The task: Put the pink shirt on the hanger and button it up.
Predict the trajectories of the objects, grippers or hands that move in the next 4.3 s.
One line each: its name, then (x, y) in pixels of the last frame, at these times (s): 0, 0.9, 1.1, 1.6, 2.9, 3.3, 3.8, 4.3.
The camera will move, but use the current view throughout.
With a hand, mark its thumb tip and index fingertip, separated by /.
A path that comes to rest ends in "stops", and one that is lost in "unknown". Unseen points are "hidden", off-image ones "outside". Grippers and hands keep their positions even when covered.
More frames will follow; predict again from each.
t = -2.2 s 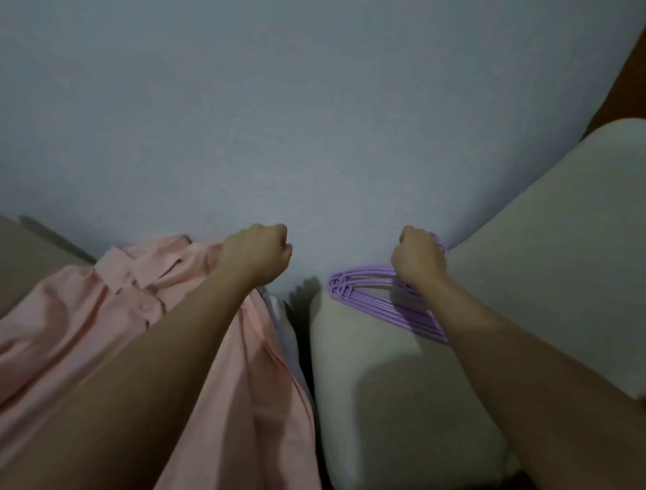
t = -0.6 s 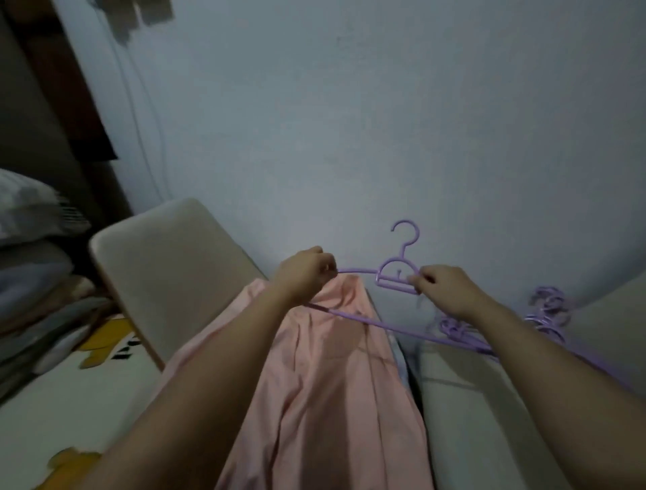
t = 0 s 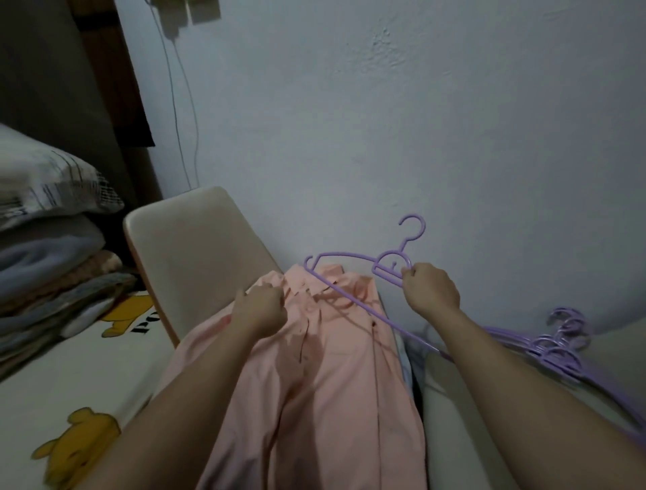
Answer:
purple plastic hanger: (392, 275) (363, 259) (371, 262) (357, 271) (319, 271) (308, 272) (303, 267) (298, 248)
pink button-up shirt: (308, 379) (323, 359) (326, 358) (318, 362) (308, 364) (303, 365) (304, 371) (309, 361)
left hand: (278, 302)/(280, 302) (306, 280)/(307, 270) (310, 274)/(301, 279) (287, 268)/(285, 269) (315, 263)/(326, 266) (306, 270)/(309, 270) (309, 268)/(310, 266) (300, 250)/(305, 245)
right hand: (409, 267)/(412, 279) (380, 265)/(384, 273) (390, 268)/(394, 279) (371, 277)/(376, 285) (322, 284)/(318, 290) (324, 281)/(324, 290) (319, 285)/(330, 289) (370, 283)/(366, 275)

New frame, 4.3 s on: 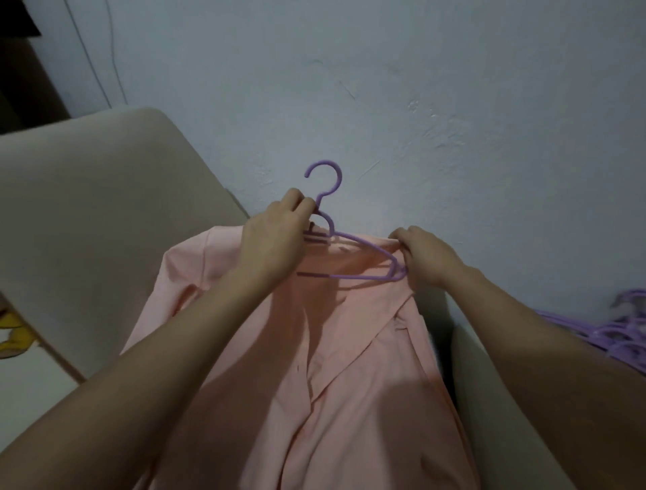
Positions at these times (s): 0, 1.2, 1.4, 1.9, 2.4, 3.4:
purple plastic hanger: (316, 238) (324, 228) (312, 251) stops
pink button-up shirt: (313, 369) (327, 345) (325, 356) (325, 363) (319, 363) (314, 367)
left hand: (300, 219)/(306, 209) (308, 244)/(309, 240) (304, 247)/(294, 243) (321, 304)/(313, 305) (298, 297)/(298, 306) (295, 299)/(297, 306)
right hand: (397, 261)/(391, 249) (329, 241)/(339, 225) (339, 264)/(350, 239) (327, 285)/(319, 272) (335, 291)/(333, 284) (316, 275)/(314, 276)

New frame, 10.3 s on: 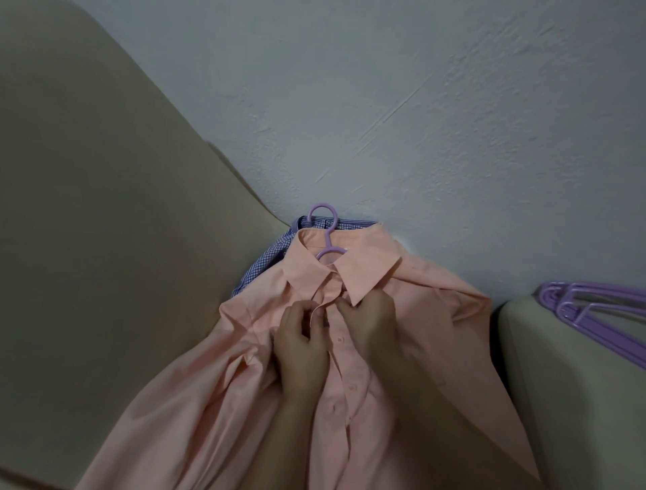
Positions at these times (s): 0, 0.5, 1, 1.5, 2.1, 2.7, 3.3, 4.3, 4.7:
pink button-up shirt: (340, 372) (338, 373) (331, 378) (334, 378) (335, 379) (333, 381) (342, 388) (341, 397) (343, 399)
left hand: (316, 309)/(320, 312) (324, 311)/(328, 308) (322, 309)/(321, 305) (319, 313)/(326, 308) (327, 315)/(327, 308) (319, 312)/(329, 314) (327, 351)/(320, 347) (327, 362)/(323, 371) (329, 366)/(333, 375)
right hand: (333, 295)/(345, 308) (336, 298)/(340, 304) (331, 312)/(336, 325) (337, 309)/(337, 316) (336, 308)/(337, 316) (344, 304)/(343, 322) (340, 347)/(343, 344) (337, 363)/(342, 365) (341, 366)/(345, 368)

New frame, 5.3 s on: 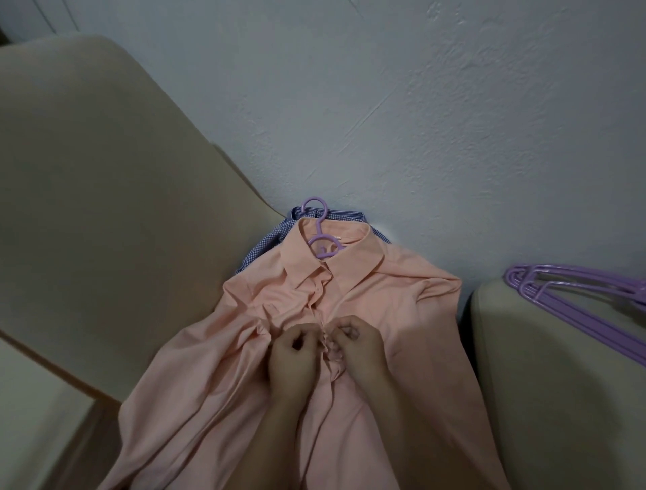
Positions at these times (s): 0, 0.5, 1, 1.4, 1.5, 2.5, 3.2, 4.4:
pink button-up shirt: (326, 359) (320, 362) (322, 362) (318, 363) (320, 369) (330, 376) (315, 375) (324, 385)
left hand: (312, 334)/(322, 340) (320, 335)/(316, 334) (319, 333)/(322, 335) (313, 331)/(315, 336) (316, 334)/(310, 336) (339, 378)/(313, 376) (312, 387)/(309, 386) (325, 377)/(317, 390)
right hand: (331, 334)/(328, 332) (331, 325)/(329, 336) (333, 326)/(329, 334) (342, 331)/(333, 335) (343, 336)/(331, 332) (345, 374)/(343, 379) (336, 364)/(333, 368) (337, 384)/(333, 384)

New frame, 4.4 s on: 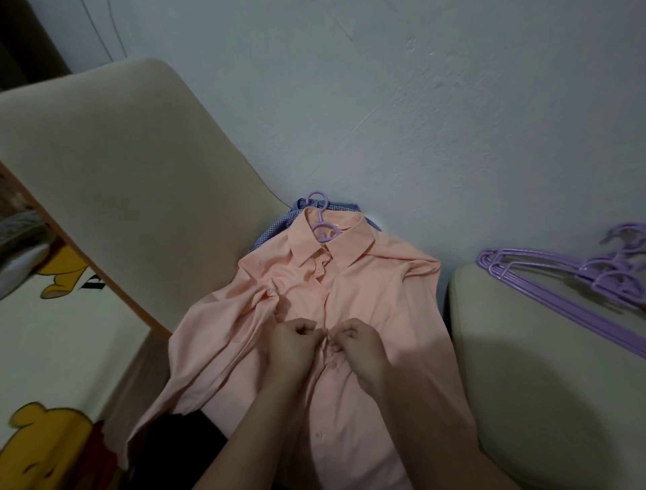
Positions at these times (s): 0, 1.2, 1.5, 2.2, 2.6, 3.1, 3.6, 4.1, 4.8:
pink button-up shirt: (325, 338) (327, 341) (327, 342) (330, 348) (325, 359) (327, 362) (323, 360) (323, 362) (326, 365)
left hand: (325, 332)/(320, 340) (324, 332)/(326, 339) (323, 334)/(328, 338) (340, 371)/(327, 348) (315, 371)/(308, 356) (323, 401)/(310, 387) (310, 384)/(309, 397) (311, 389)/(308, 392) (324, 391)/(322, 401)
right hand: (335, 339)/(332, 338) (325, 325)/(325, 335) (329, 326)/(328, 335) (345, 367)/(348, 354) (334, 376)/(352, 374) (340, 395)/(346, 388) (330, 375)/(337, 388) (319, 389)/(328, 385) (333, 406)/(336, 401)

